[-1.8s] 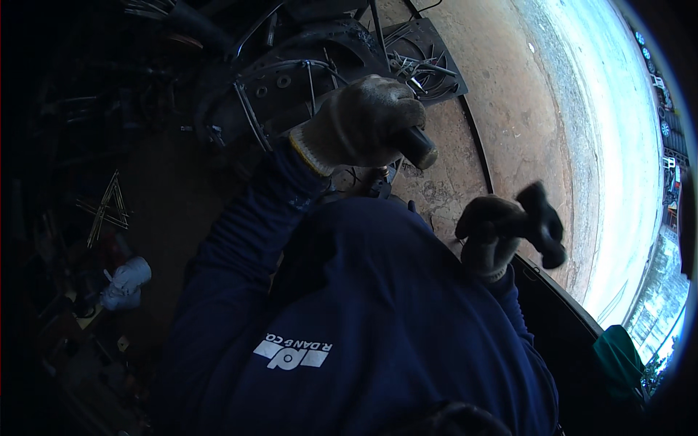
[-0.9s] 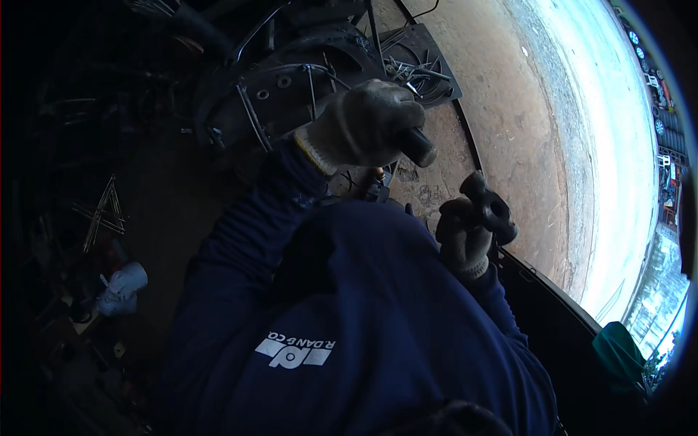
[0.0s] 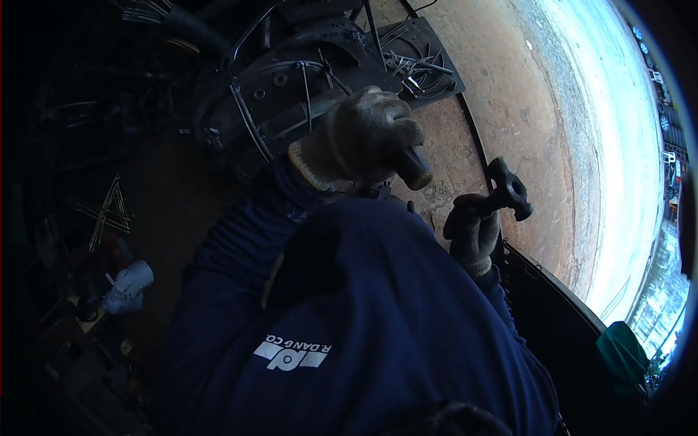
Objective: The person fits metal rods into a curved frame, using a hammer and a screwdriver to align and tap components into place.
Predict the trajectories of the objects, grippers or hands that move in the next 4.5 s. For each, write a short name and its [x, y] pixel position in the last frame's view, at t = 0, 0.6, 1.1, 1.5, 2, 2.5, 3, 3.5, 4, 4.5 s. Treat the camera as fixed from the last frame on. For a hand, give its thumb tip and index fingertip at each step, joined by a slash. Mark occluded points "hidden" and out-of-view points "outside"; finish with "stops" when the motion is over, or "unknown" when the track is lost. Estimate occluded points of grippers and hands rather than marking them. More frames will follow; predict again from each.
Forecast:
ball-peen hammer with metal handle: [501, 196] [493, 192] [492, 185] [489, 182] [587, 301] [592, 337] [589, 276] [495, 204] [490, 189] [444, 135]
black and yellow flathead screwdriver: [393, 142] [383, 129] [385, 129] [386, 131] [389, 118] [391, 113] [389, 119] [392, 145] [417, 196] [350, 117]
left hand: [420, 164]/[420, 137] [415, 151]/[410, 122] [418, 150]/[410, 119] [400, 146]/[405, 129] [414, 132]/[413, 113] [418, 134]/[408, 111] [415, 136]/[409, 115] [414, 161]/[408, 149] [426, 201]/[427, 187] [291, 38]/outside
right hand: [474, 211]/[460, 197] [464, 208]/[454, 195] [461, 206]/[453, 190] [459, 203]/[451, 187] [509, 245]/[500, 239] [468, 221]/[456, 195] [525, 264]/[502, 217] [469, 212]/[461, 195] [466, 201]/[458, 192] [436, 159]/[431, 155]

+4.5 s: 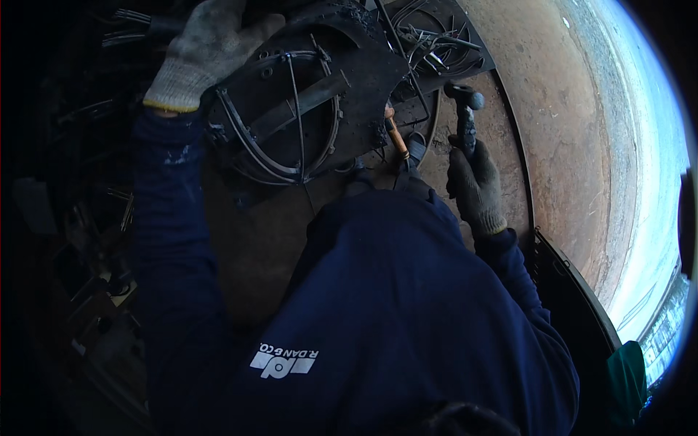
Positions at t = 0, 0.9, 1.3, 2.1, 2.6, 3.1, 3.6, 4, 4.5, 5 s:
ball-peen hammer with metal handle: [466, 125] [393, 69] [387, 78] [376, 53] [369, 55] [368, 56] [347, 50] [338, 4] [246, 17] [277, 10]
black and yellow flathead screwdriver: [355, 106] [282, 26] [282, 23] [121, 123] [196, 35] [249, 31] [241, 23] [166, 56] [294, 166] [420, 145]
left hand: [279, 30]/outside [276, 46]/[275, 17] [270, 39]/[272, 10] [94, 135]/[86, 117] [210, 49]/[221, 30] [246, 39]/[258, 14] [244, 33]/[248, 10] [179, 64]/[148, 50] [312, 173]/[289, 146] [408, 216]/[430, 203]
right hand: [454, 152]/[451, 146] [390, 107]/[405, 73] [392, 123]/[402, 85] [373, 87]/[376, 45] [370, 97]/[377, 57] [379, 100]/[380, 59] [358, 90]/[365, 57] [367, 39]/[353, 7] [251, 40]/[251, 20] [415, 138]/[396, 133]

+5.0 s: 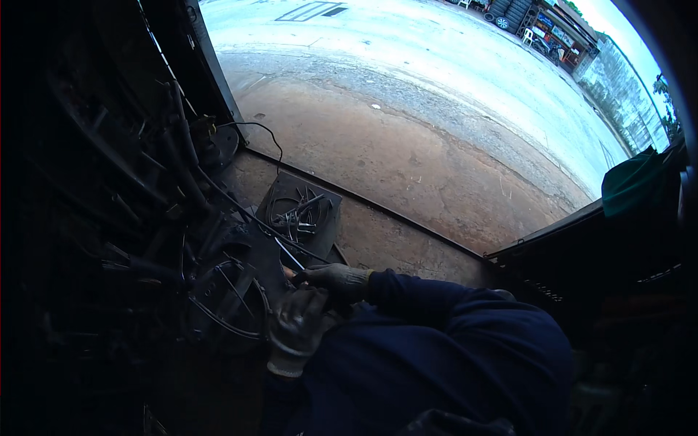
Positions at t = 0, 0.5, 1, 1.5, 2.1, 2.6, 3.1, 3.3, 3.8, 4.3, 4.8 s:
ball-peen hammer with metal handle: [194, 243] [208, 235] stops
black and yellow flathead screwdriver: [304, 272] [306, 259] [302, 245] [298, 231] [306, 229] [297, 236] [285, 233] [282, 234] [279, 231] [277, 236] [276, 215]
left hand: [329, 313]/[325, 292] [237, 334]/[221, 323] [219, 314]/[199, 325] [236, 265]/[222, 266] [204, 275]/[198, 281] [231, 317]/[204, 339] [238, 310]/[212, 331] [232, 306]/[212, 324] [223, 320]/[213, 324] [222, 325]/[213, 326] [227, 314]/[207, 306]
right hand: [302, 273]/[296, 280] [306, 271]/[299, 259] [304, 242]/[301, 249] [301, 225]/[294, 239] [307, 221]/[304, 239] [299, 231]/[297, 238] [285, 229]/[286, 236] [286, 234]/[286, 239] [284, 230]/[280, 235] [288, 237]/[279, 244] [288, 211]/[277, 216]

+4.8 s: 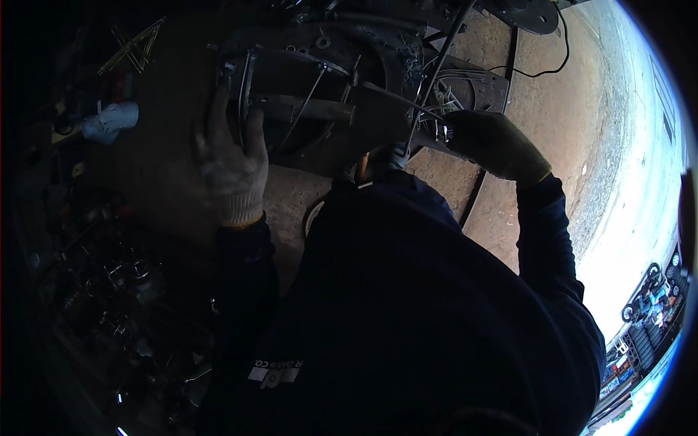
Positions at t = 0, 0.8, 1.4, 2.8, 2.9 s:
ball-peen hammer with metal handle: [365, 19] outside outside hidden hidden
black and yellow flathead screwdriver: [445, 121] [232, 61] outside outside outside
left hand: [261, 115]/[250, 89] [238, 72]/[243, 57] outside outside outside
right hand: [454, 141]/[444, 122] [378, 10]/outside [383, 13]/outside unknown

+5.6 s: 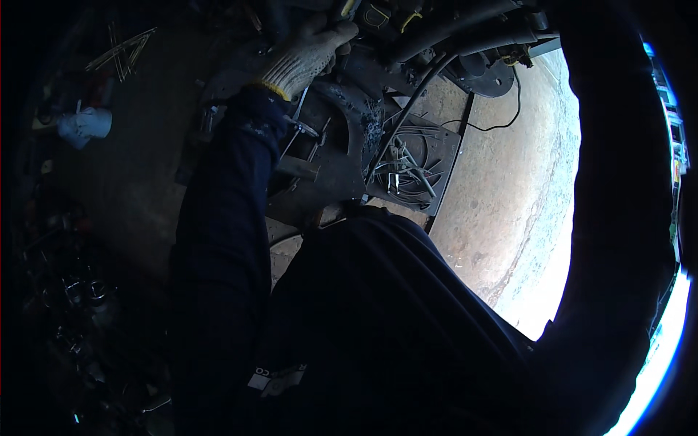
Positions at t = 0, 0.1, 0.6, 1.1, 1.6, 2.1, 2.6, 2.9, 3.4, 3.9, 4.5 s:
ball-peen hammer with metal handle: hidden hidden hidden hidden [409, 171] [368, 174] [362, 163] [359, 169] [363, 183] [356, 187] [331, 177]
black and yellow flathead screwdriver: [333, 31] [355, 32] [336, 34] [293, 68] [246, 104] [277, 151] [205, 143] [227, 145] [236, 130] [240, 131] [244, 134]
left hand: [362, 31]/[353, 36] [371, 39]/[360, 42] [363, 34]/[350, 43] [308, 2]/[309, 21] [262, 114]/[257, 114] [293, 160]/[288, 161] [229, 148]/[206, 140] [241, 143]/[213, 129] [250, 135]/[227, 131] stops
right hand: outside outside outside [504, 19]/outside [405, 203]/[406, 189] [379, 207]/[372, 187] [366, 195]/[359, 188] [358, 198]/[341, 196] [343, 198]/[329, 194] [340, 215]/[338, 209] [342, 216]/[353, 190]

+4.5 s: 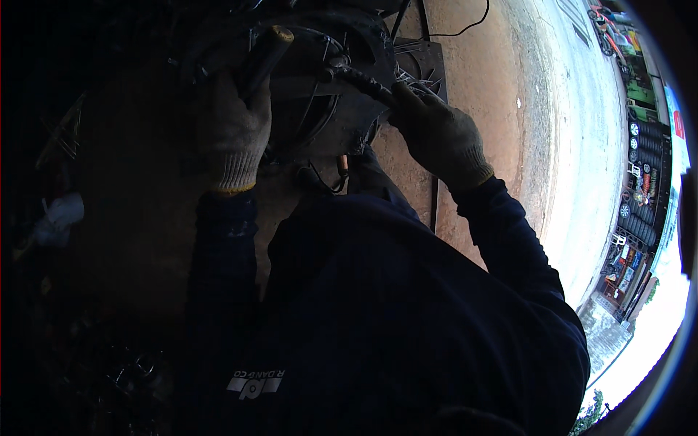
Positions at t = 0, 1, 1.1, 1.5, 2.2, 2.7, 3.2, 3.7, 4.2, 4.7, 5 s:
ball-peen hammer with metal handle: [369, 85] [370, 72] [367, 75] [397, 69] [399, 108] [377, 99] [374, 108] [375, 108] [375, 106] [377, 106] [382, 105]
black and yellow flathead screwdriver: [254, 74] [248, 79] [247, 79] [250, 78] [245, 73] [226, 90] [197, 89] [196, 89] [202, 89] [210, 95] [220, 95]
left hand: [267, 73]/[238, 79] [265, 70]/[234, 80] [264, 71]/[234, 83] [268, 71]/[238, 83] [265, 72]/[234, 79] [250, 86]/[215, 76] [233, 86]/[208, 74] [235, 82]/[195, 75] [236, 82]/[209, 78] [244, 82]/[213, 77] [246, 89]/[212, 72]
right hand: [396, 120]/[398, 90] [397, 94]/[395, 77] [396, 97]/[385, 73] [419, 95]/[414, 69] [400, 137]/[391, 131] [367, 144]/[370, 139] [373, 144]/[369, 143] [374, 146]/[366, 143] [372, 143]/[364, 142] [377, 141]/[363, 134] [377, 141]/[370, 138]

